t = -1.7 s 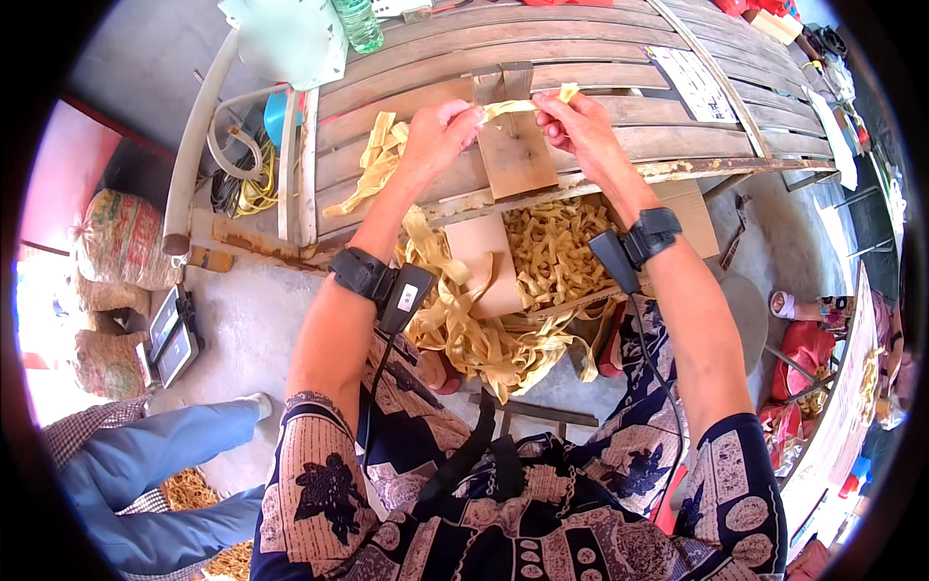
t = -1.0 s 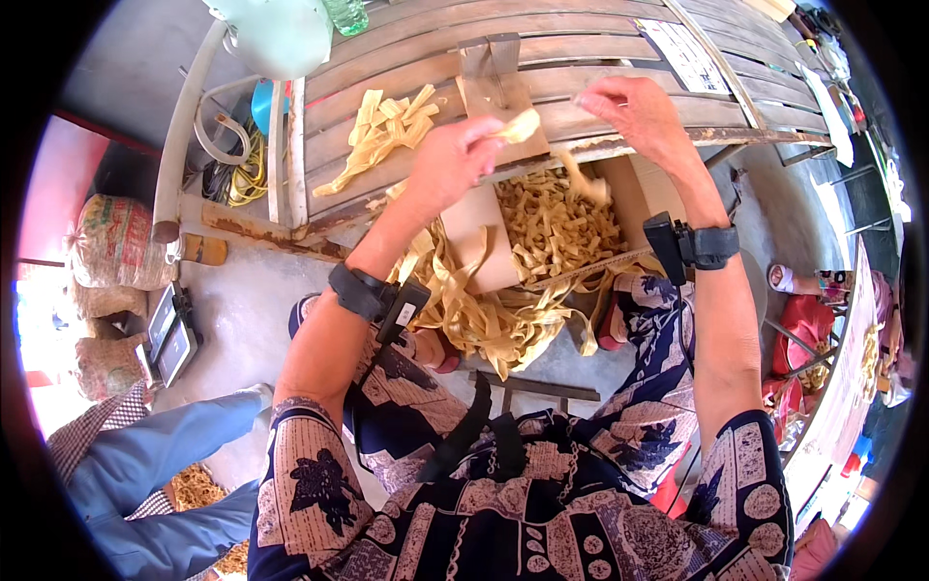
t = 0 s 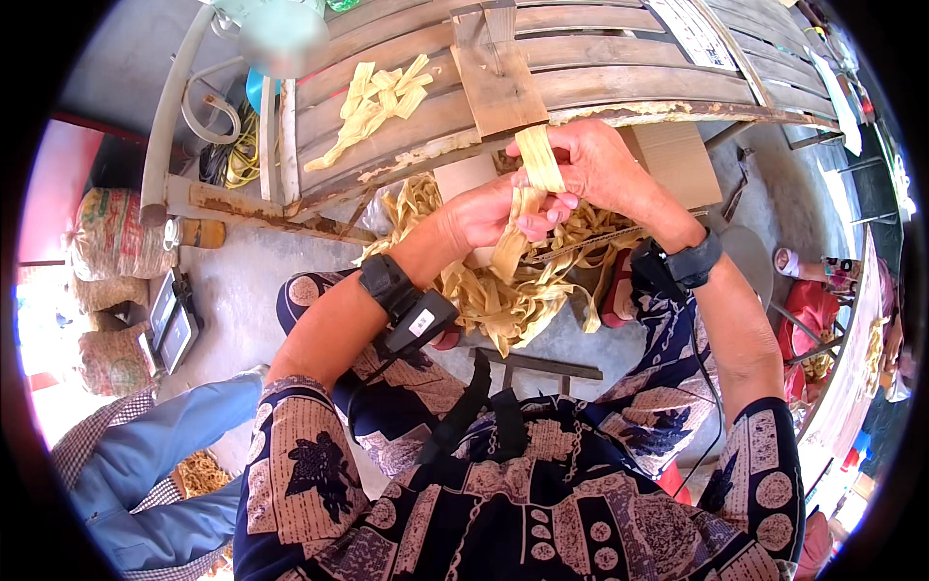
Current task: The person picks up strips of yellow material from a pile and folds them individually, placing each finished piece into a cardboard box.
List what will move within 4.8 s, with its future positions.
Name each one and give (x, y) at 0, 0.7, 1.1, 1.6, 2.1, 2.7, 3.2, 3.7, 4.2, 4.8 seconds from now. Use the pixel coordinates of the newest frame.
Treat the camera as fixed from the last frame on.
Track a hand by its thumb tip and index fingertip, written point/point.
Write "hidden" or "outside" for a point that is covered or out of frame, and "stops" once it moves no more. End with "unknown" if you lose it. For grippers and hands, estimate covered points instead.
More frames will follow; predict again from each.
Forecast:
yellow tofu skin strip: (534, 177) (534, 140) (526, 143) (542, 115) (528, 125) (481, 47) (494, 88) (548, 150) (522, 148) (536, 135)
left hand: (554, 170)/(570, 197) (535, 131)/(530, 135) (520, 134)/(519, 125) (535, 124)/(546, 152) (506, 135)/(503, 165) (461, 55)/(460, 75) (486, 104)/(487, 117) (509, 158)/(514, 146) (536, 159)/(540, 182) (520, 118)/(527, 127)
right hand: (524, 177)/(521, 154) (524, 148)/(531, 164) (531, 156)/(534, 152) (599, 67)/(578, 65) (572, 98)/(579, 109) (519, 33)/(518, 43) (549, 73)/(562, 68) (578, 143)/(575, 153) (548, 128)/(514, 124) (535, 145)/(546, 128)

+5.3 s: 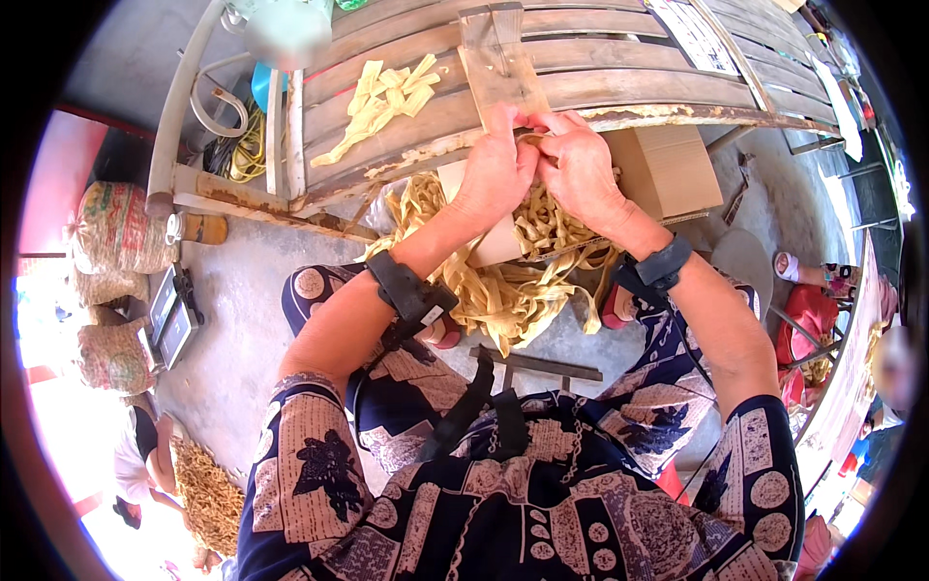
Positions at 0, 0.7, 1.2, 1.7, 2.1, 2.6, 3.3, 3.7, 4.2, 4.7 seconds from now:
yellow tofu skin strip: (530, 141) (551, 128) (549, 139) (483, 108) (529, 111) (541, 144) (517, 127) (524, 124) (524, 142) (528, 148)
left hand: (531, 141)/(521, 126) (526, 142)/(539, 162) (525, 147)/(518, 177) (484, 93)/(513, 92) (530, 129)/(541, 136) (510, 135)/(534, 106) (511, 128)/(508, 113) (516, 127)/(514, 116) (512, 139)/(506, 133) (519, 151)/(506, 145)
right hand: (538, 151)/(537, 148) (549, 135)/(534, 129) (582, 114)/(580, 121) (562, 133)/(548, 94) (532, 115)/(527, 111) (539, 120)/(529, 144) (524, 133)/(529, 123) (534, 126)/(526, 125) (534, 136)/(516, 130) (530, 130)/(531, 140)

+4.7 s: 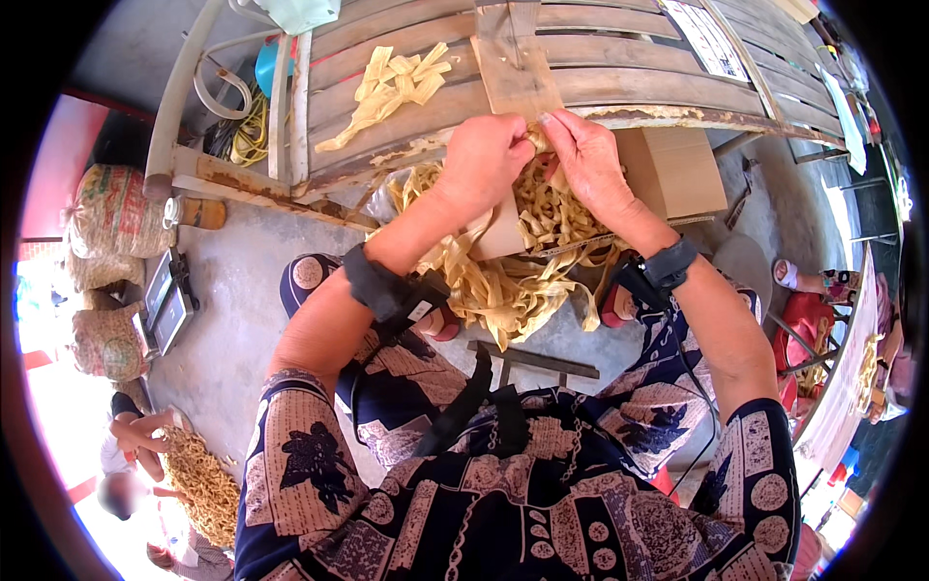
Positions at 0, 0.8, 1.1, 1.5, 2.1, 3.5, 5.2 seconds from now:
yellow tofu skin strip: (540, 144) (561, 125) (557, 120) (553, 123) (558, 183) (515, 32) (568, 151)
left hand: (531, 146)/(518, 139) (549, 110)/(530, 144) (525, 91)/(494, 128) (521, 117)/(502, 110) (532, 196)/(513, 182) (498, 42)/(489, 40) (553, 141)/(534, 168)
right hand: (543, 125)/(543, 136) (571, 94)/(563, 114) (574, 91)/(562, 110) (575, 115)/(568, 129) (562, 188)/(567, 201) (540, 30)/(540, 31) (569, 168)/(547, 143)

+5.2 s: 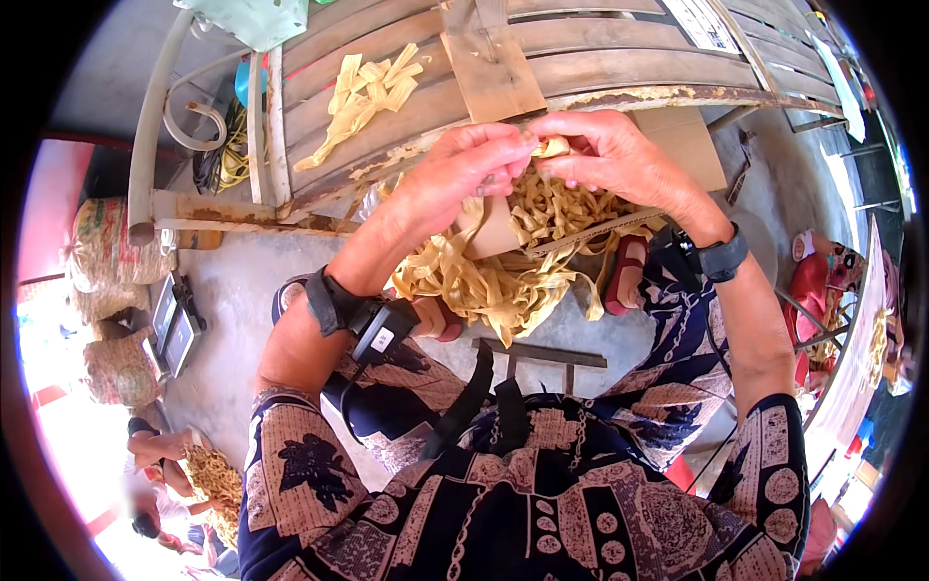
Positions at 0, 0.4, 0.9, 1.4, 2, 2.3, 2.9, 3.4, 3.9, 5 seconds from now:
yellow tofu skin strip: (547, 147) (527, 121) (509, 122) (503, 75) (518, 101) (529, 114) (501, 41) (484, 29) (506, 113) hidden
left hand: (530, 138)/(512, 169) (493, 112)/(464, 149) (499, 102)/(512, 133) (489, 90)/(490, 80) (503, 121)/(493, 113) (515, 153)/(506, 142) (480, 49)/(478, 53) (468, 36)/(463, 34) (488, 65)/(496, 77) (513, 192)/(524, 169)
right hand: (550, 164)/(525, 139) (569, 113)/(575, 140) (532, 114)/(519, 103) (521, 62)/(517, 69) (520, 101)/(524, 109) (506, 139)/(518, 151) (519, 28)/(520, 40) (500, 15)/(502, 26) (559, 48)/(560, 45) (534, 138)/(530, 146)

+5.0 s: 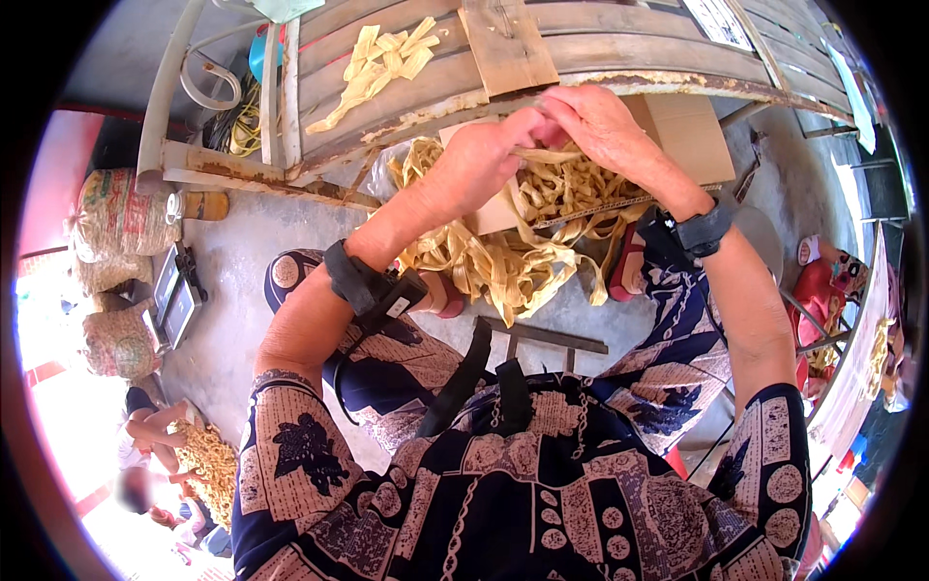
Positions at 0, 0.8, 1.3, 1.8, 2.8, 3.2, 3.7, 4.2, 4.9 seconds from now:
long yellow tofu skin strip: (540, 155) (541, 118) (545, 96) (532, 95) (552, 97) (565, 104) (531, 72) (485, 11) (501, 45)
left hand: (522, 164)/(534, 141) (546, 122)/(559, 134) (531, 84)/(543, 93) (539, 95)/(526, 88) (536, 100)/(540, 139) (537, 117)/(534, 151) (511, 81)/(511, 113) (468, 14)/(468, 33) (484, 50)/(494, 65)
right hand: (546, 111)/(542, 120) (545, 118)/(514, 110) (553, 94)/(544, 68) (537, 102)/(536, 97) (639, 38)/(624, 29) (543, 111)/(540, 108) (576, 44)/(567, 51) outside/(534, 1) (582, 52)/(586, 53)

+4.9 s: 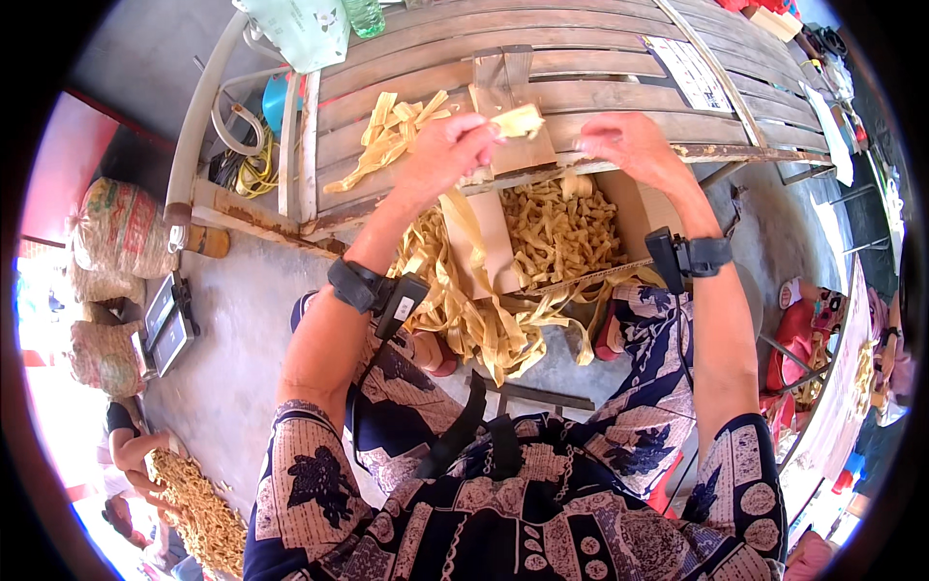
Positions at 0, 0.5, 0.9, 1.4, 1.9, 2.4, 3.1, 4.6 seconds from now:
long yellow tofu skin strip: (505, 126) (540, 191) (545, 174) (548, 186) (524, 164) (533, 167) (554, 184) (447, 156)
left hand: (490, 130)/(498, 144) (524, 199)/(526, 186) (533, 181)/(549, 190) (546, 187)/(566, 201) (522, 149)/(519, 153) (530, 154)/(542, 160) (545, 195)/(548, 218) (463, 109)/(466, 119)
right hand: (576, 134)/(579, 134) (574, 172)/(569, 183) (575, 194)/(535, 192) (540, 191)/(528, 166) (512, 164)/(519, 178) (562, 146)/(550, 137) (595, 135)/(591, 143) (555, 121)/(565, 129)

